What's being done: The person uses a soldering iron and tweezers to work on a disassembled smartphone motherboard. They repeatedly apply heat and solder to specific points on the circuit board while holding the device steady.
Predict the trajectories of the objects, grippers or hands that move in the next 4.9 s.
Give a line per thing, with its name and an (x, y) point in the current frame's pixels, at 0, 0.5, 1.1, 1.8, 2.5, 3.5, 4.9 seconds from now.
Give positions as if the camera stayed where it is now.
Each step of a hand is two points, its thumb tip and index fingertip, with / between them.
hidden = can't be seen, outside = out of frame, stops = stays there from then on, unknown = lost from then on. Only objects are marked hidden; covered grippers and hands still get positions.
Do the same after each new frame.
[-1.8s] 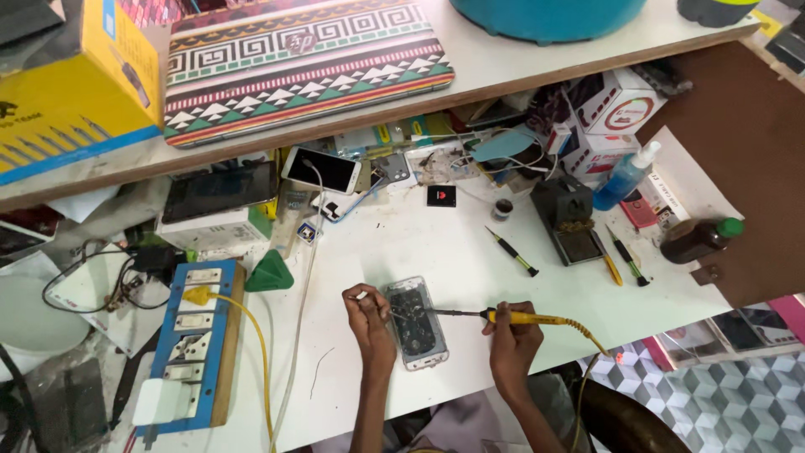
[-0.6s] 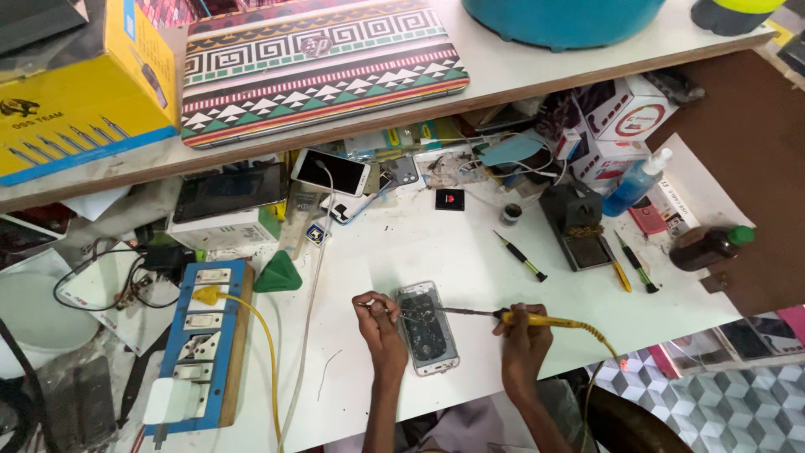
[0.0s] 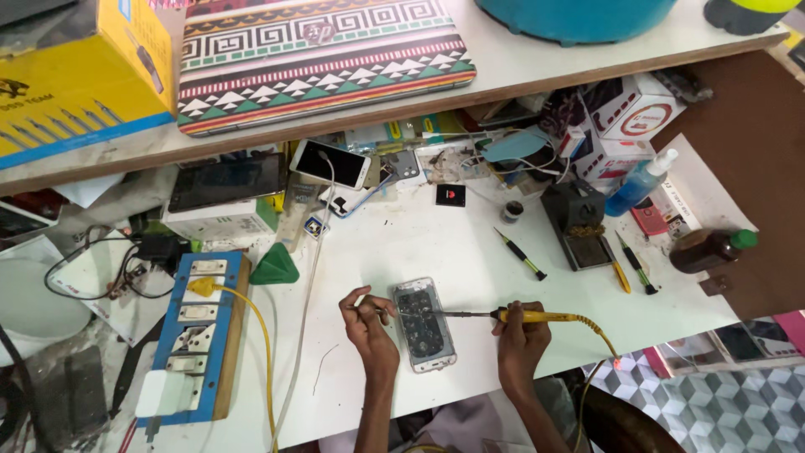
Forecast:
left hand: (363, 301)/(370, 290) (385, 294)/(396, 295) (370, 301)/(378, 303) (381, 306)/(390, 310) (382, 316)/(390, 316) (370, 311)/(380, 310) (375, 312)/(384, 316)

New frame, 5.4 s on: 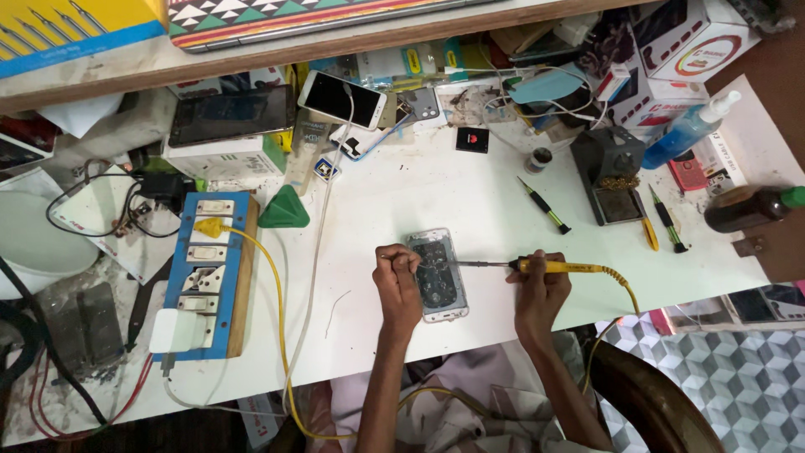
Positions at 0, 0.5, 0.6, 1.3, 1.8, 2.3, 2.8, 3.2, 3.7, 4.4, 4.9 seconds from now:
thin metal tweezers: (409, 266) (409, 267) (409, 268) (397, 258) (408, 251) (413, 258) (403, 254) (401, 248) (400, 236) (407, 243) (403, 246)
left hand: (399, 253)/(407, 256) (401, 253)/(408, 257) (399, 255)/(408, 258) (372, 251)/(384, 250) (389, 238)/(392, 231) (401, 240)/(411, 243) (378, 245)/(393, 250) (373, 237)/(390, 239) (379, 221)/(395, 223) (393, 228)/(406, 232) (392, 233)/(402, 239)

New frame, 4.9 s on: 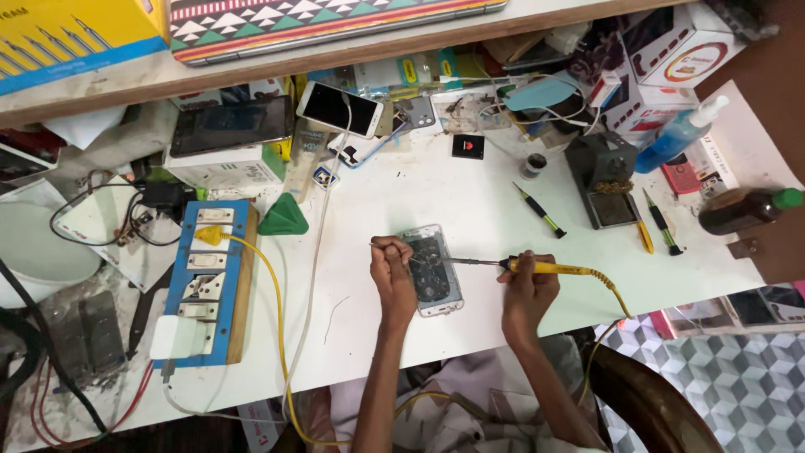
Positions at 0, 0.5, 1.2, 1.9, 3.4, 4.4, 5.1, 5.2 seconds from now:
yellow soldering iron: (528, 266) (523, 264) (525, 267) (527, 276) (522, 274) (512, 293) (516, 285) (519, 283)
right hand: (531, 252)/(521, 262) (524, 250)/(515, 262) (525, 253)/(517, 264) (525, 262)/(519, 276) (521, 260)/(518, 269) (506, 279)/(511, 288) (513, 271)/(516, 283) (517, 269)/(517, 280)

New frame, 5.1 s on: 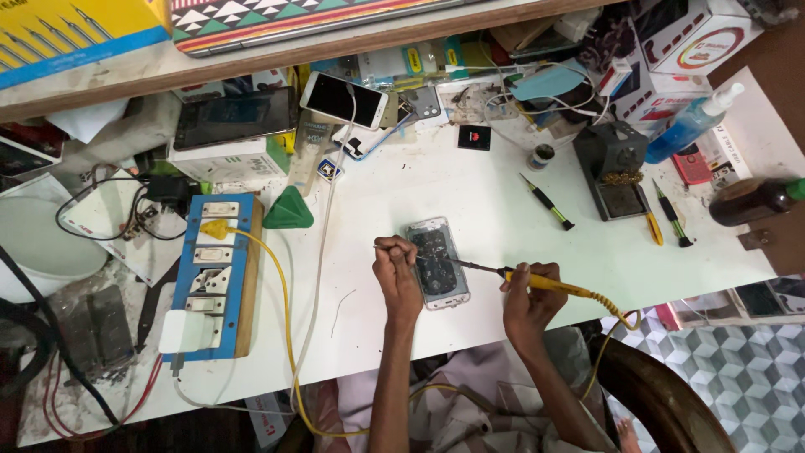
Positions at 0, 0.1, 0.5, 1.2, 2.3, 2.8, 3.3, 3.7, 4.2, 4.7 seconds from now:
yellow soldering iron: (525, 278) (527, 277) (533, 272) (534, 271) (537, 264) (539, 265) (535, 262) (532, 257) (540, 262) (538, 260)
right hand: (521, 264)/(524, 276) (525, 262)/(525, 273) (534, 257)/(528, 269) (536, 255)/(530, 270) (536, 249)/(529, 262) (541, 251)/(531, 263) (532, 249)/(523, 260) (530, 244)/(520, 257) (542, 248)/(532, 258) (538, 245)/(530, 255)

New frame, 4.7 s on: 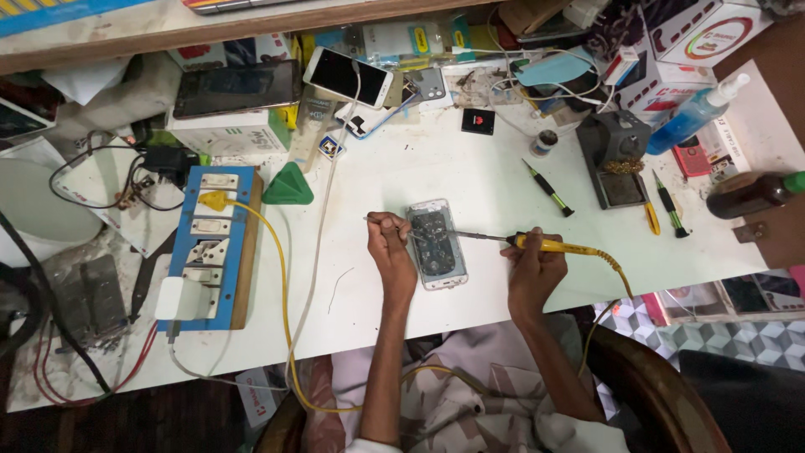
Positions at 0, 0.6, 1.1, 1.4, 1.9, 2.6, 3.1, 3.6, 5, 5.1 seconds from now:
yellow soldering iron: (535, 244) (540, 251) (534, 245) (533, 247) (523, 273) (517, 292) (533, 288) (546, 258) (528, 265) (534, 267)
right hand: (535, 230)/(527, 240) (541, 236)/(531, 249) (534, 231)/(524, 244) (532, 233)/(524, 247) (520, 256)/(516, 273) (519, 274)/(503, 298) (534, 281)/(519, 288) (553, 247)/(544, 254) (536, 257)/(527, 260) (542, 256)/(533, 260)

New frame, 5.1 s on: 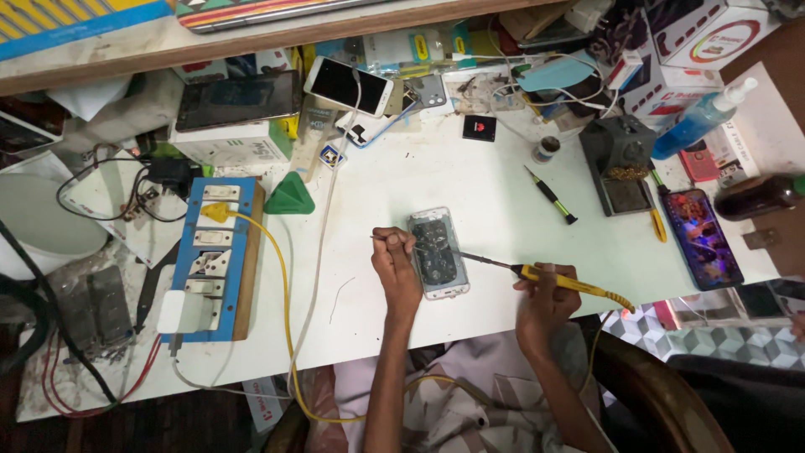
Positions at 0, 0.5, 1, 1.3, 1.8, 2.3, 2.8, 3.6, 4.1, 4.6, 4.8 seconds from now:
yellow soldering iron: (538, 276) (533, 268) (548, 257) (556, 256) (538, 257) (534, 257) (537, 256) (538, 258) (543, 265) (754, 200) (728, 177)
right hand: (547, 265)/(537, 269) (543, 258)/(533, 265) (563, 248)/(547, 251) (560, 243)/(553, 256) (543, 243)/(534, 252) (536, 242)/(528, 253) (542, 241)/(532, 251) (538, 244)/(529, 253) (547, 250)/(539, 260) (768, 176)/(739, 191) (740, 144)/(728, 157)

